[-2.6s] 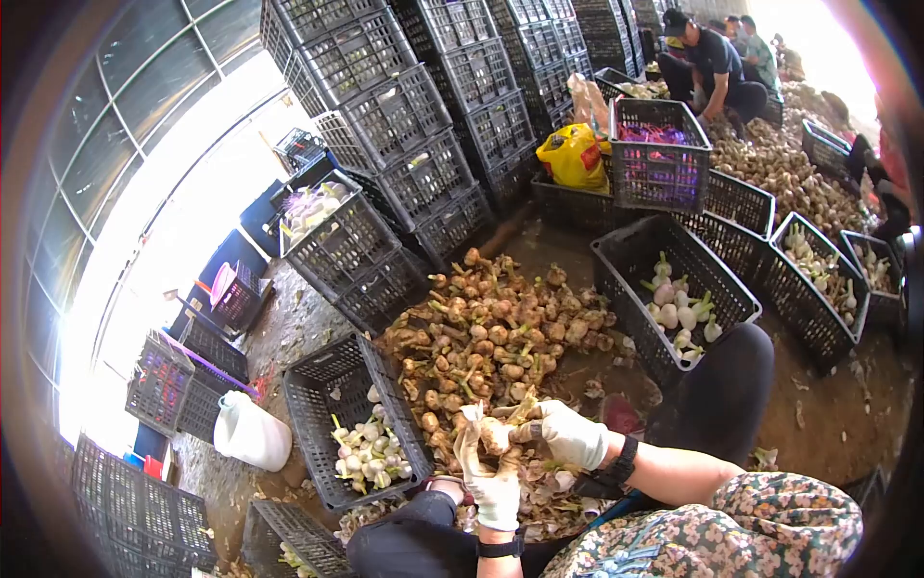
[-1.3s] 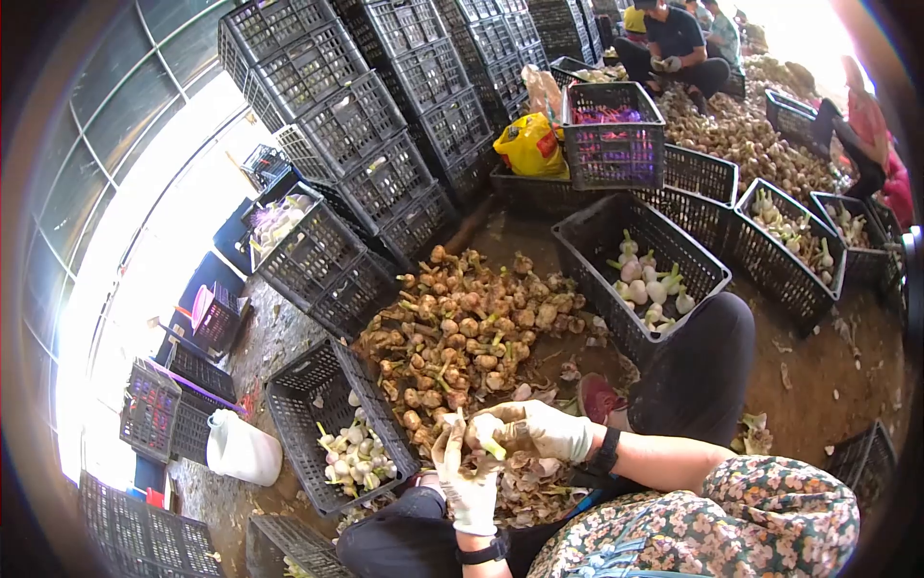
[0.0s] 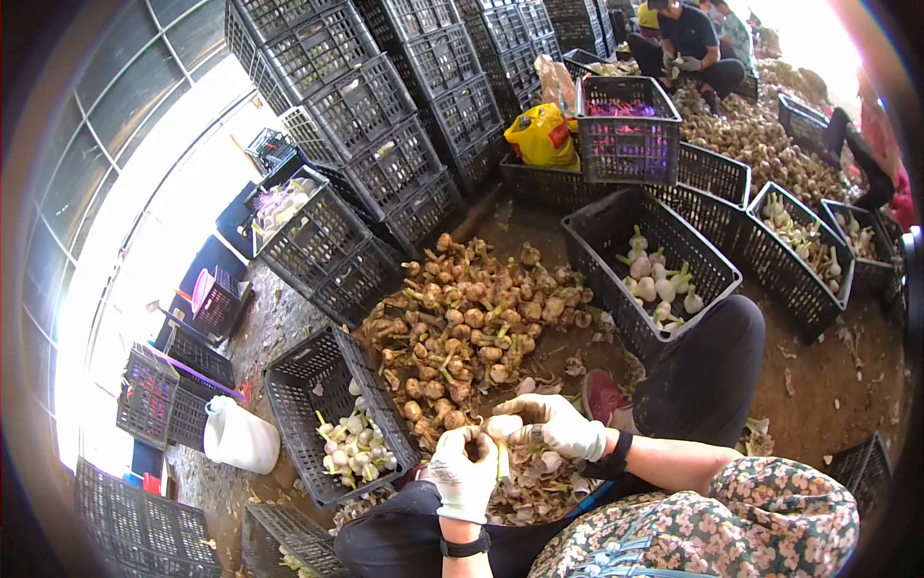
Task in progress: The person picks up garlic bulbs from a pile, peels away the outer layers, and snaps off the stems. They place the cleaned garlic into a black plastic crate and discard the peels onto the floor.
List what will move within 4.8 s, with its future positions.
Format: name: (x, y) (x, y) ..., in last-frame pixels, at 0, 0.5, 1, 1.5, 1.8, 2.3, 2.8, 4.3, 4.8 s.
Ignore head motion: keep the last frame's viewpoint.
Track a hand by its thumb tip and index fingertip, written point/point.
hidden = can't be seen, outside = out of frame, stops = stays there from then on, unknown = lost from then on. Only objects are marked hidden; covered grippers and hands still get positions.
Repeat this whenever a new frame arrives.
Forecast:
garlic bulb: (502, 428) (502, 407) (500, 419) (507, 413) (510, 403) (504, 408) (502, 413) hidden hidden
left hand: (482, 436)/(474, 432) (472, 430)/(464, 419) (490, 433)/(480, 434) (461, 433)/(469, 428) (453, 426)/(454, 423) (495, 426)/(486, 424) (479, 426)/(475, 425) (446, 422)/(447, 411) (476, 442)/(443, 430)
right hand: (510, 434)/(497, 416) (527, 404)/(498, 393) (514, 428)/(500, 401) (520, 414)/(499, 413) (526, 400)/(506, 410) (507, 421)/(499, 385) (511, 416)/(496, 401) (461, 427)/(453, 407) (455, 435)/(452, 430)

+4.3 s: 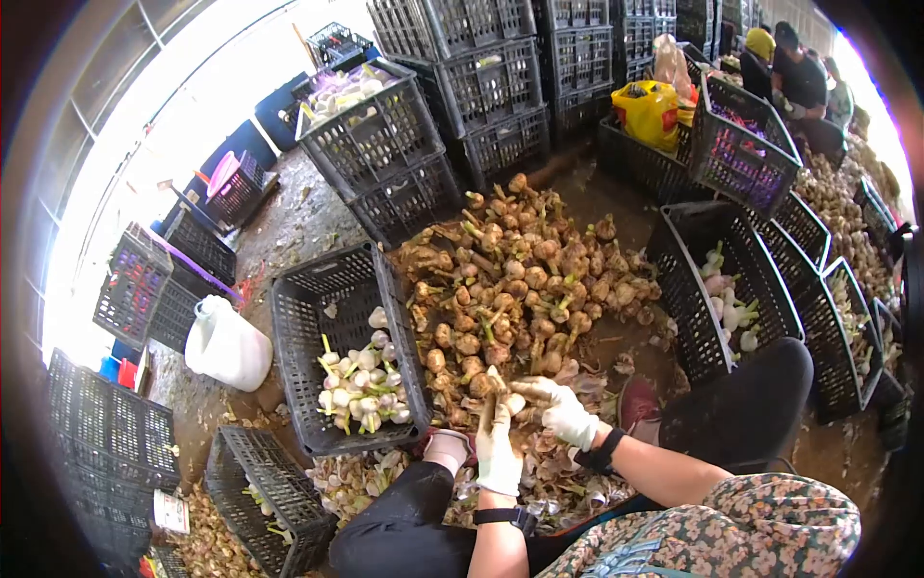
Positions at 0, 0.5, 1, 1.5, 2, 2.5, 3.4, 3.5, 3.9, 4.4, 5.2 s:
garlic bulb: (511, 402) (523, 434) (529, 453) (538, 459) (535, 475) (521, 460) (513, 442) (509, 449) (498, 442) hidden hidden
garlic bulb: hidden hidden hidden hidden hidden hidden hidden hidden hidden (537, 370) (515, 423)
left hand: (504, 406)/(503, 389) (535, 438)/(504, 419) (546, 457)/(511, 435) (551, 469)/(521, 429) (545, 478)/(523, 434) (538, 465)/(505, 431) (531, 450)/(504, 426) (521, 448)/(495, 430) (484, 448)/(477, 427) (427, 431)/(438, 413) (521, 439)/(485, 412)
right hand: (522, 417)/(513, 387) (536, 441)/(529, 430) (550, 454)/(541, 445) (563, 453)/(554, 444) (569, 444)/(561, 409) (558, 455)/(551, 440) (545, 446)/(537, 424) (543, 445)/(537, 424) (563, 404)/(563, 393) (549, 378)/(537, 364) (522, 418)/(510, 415)

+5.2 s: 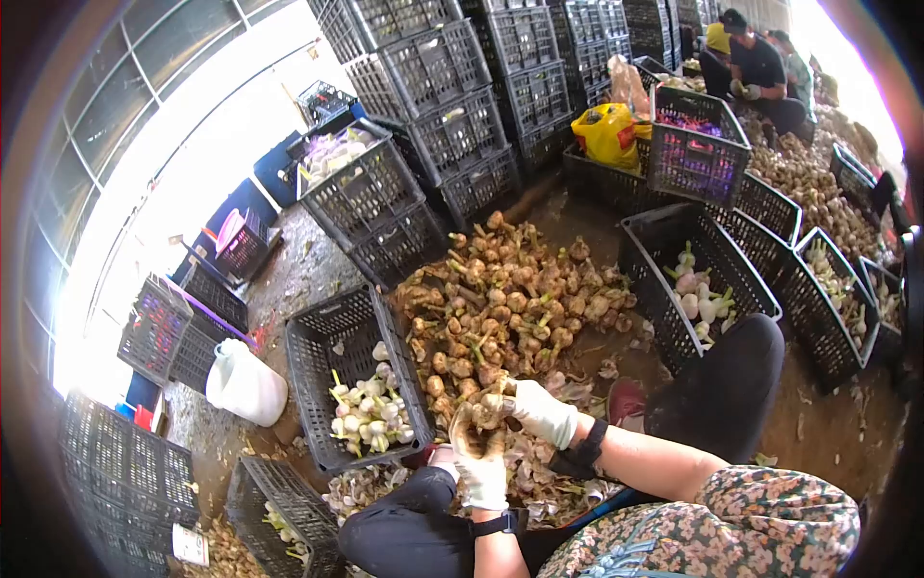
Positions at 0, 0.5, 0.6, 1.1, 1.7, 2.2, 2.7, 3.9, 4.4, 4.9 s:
garlic bulb: (488, 412) (494, 430) (491, 433) (490, 429) (493, 428) (501, 428) (505, 432) (498, 438) (481, 435) (492, 434)
left hand: (498, 430)/(464, 407) (509, 439)/(478, 421) (500, 440)/(474, 422) (505, 440)/(472, 420) (509, 434)/(480, 414) (498, 431)/(491, 415) (521, 430)/(497, 413) (519, 443)/(488, 417) (480, 439)/(466, 431) (499, 437)/(498, 434)
right hand: (488, 402)/(482, 404) (494, 430)/(485, 425) (497, 435)/(486, 429) (499, 428)/(491, 421) (497, 422)/(487, 419) (534, 424)/(511, 417) (527, 421)/(522, 419) (526, 433)/(518, 414) (531, 412)/(523, 392) (512, 419)/(500, 389)

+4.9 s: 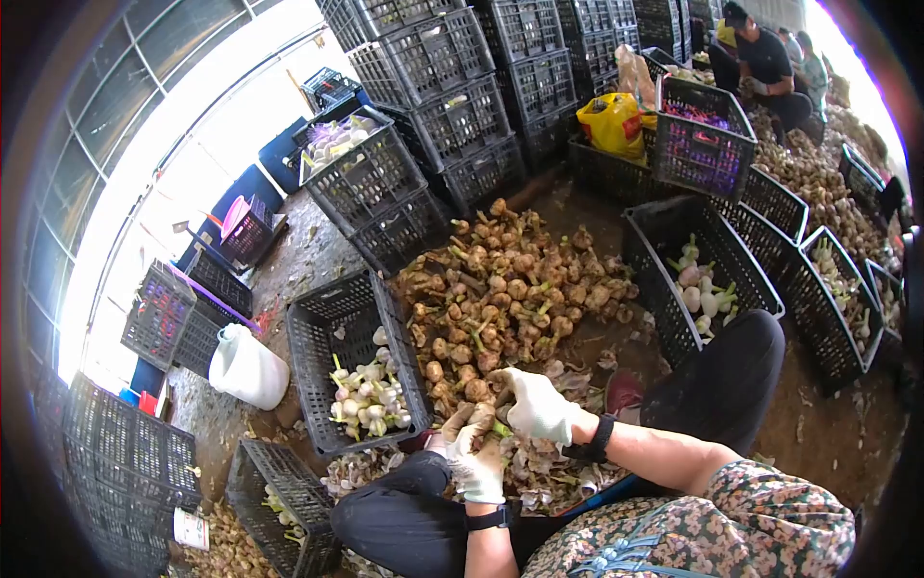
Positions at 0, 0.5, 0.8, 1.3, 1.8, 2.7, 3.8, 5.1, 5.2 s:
garlic bulb: (484, 420) (467, 417) (473, 416) (453, 422) (496, 398) (533, 405) (528, 422) hidden hidden
left hand: (492, 424)/(490, 421) (465, 429)/(457, 419) (480, 421)/(468, 413) (446, 438)/(441, 408) (493, 423)/(470, 397) (516, 424)/(513, 413) (527, 422)/(522, 407) (458, 422)/(437, 419) (461, 413)/(438, 408)
right hand: (504, 406)/(493, 376) (508, 390)/(500, 354) (503, 406)/(491, 375) (523, 409)/(509, 383) (508, 413)/(499, 372) (574, 425)/(527, 412) (528, 406)/(510, 422) (488, 386)/(483, 384) (472, 379)/(464, 376)

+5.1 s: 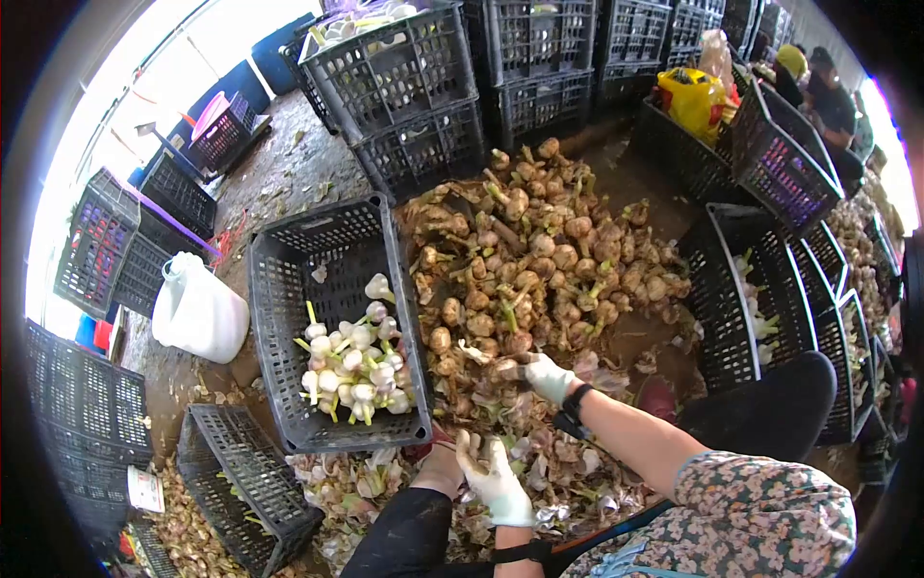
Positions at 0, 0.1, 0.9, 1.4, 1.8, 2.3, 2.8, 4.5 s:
large garlic bulb: (504, 370) (514, 386) (593, 478) (589, 483) (590, 486) (598, 485) (608, 483) (593, 490)
left hand: (497, 444)/(464, 432) (508, 437)/(470, 421) (594, 491)/(538, 447) (589, 479)/(567, 473) (595, 474)/(567, 482) (595, 486)/(577, 477) (604, 507)/(577, 459) (555, 480)/(566, 472)
right hand: (511, 373)/(503, 367) (522, 386)/(505, 375) (639, 464)/(614, 458) (623, 477)/(601, 456) (622, 486)/(604, 469) (625, 485)/(604, 467) (658, 465)/(637, 458) (634, 497)/(605, 464)

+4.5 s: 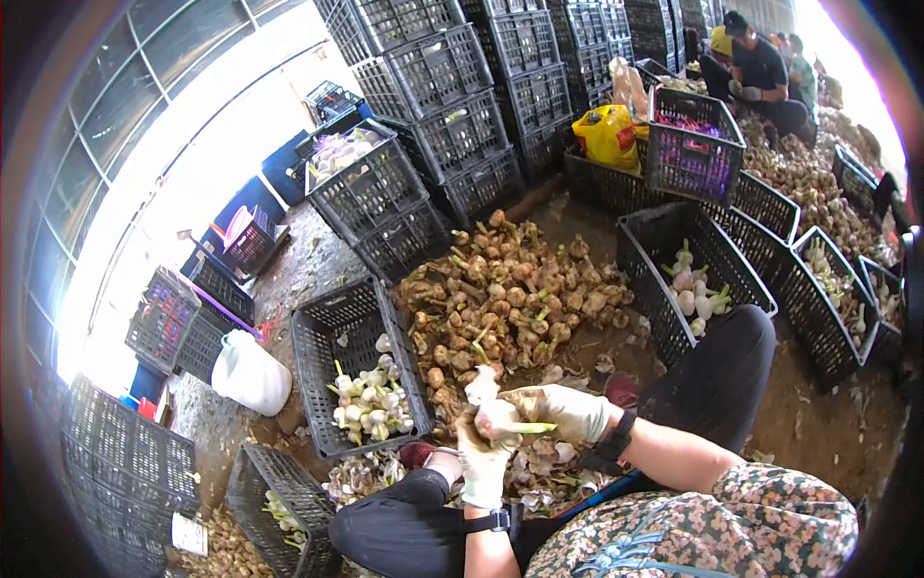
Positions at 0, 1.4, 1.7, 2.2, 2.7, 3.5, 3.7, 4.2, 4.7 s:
large garlic bulb: (498, 420) (517, 406) (509, 410) (516, 415) (533, 396) (543, 395) (575, 361) hidden hidden
garlic bulb: hidden hidden hidden hidden hidden hidden hidden (484, 395) (460, 404)
left hand: (472, 416)/(481, 413) (498, 417)/(494, 417) (483, 415)/(494, 406) (488, 408)/(492, 410) (527, 419)/(505, 390) (511, 394)/(510, 394) (521, 411)/(522, 411) (500, 419)/(488, 413) (464, 405)/(446, 398)
right hand: (522, 418)/(499, 398) (526, 416)/(517, 385) (539, 400)/(514, 390) (522, 436)/(510, 406) (559, 382)/(531, 410) (559, 386)/(545, 395) (603, 345)/(586, 347) (494, 402)/(485, 391) (472, 399)/(467, 396)

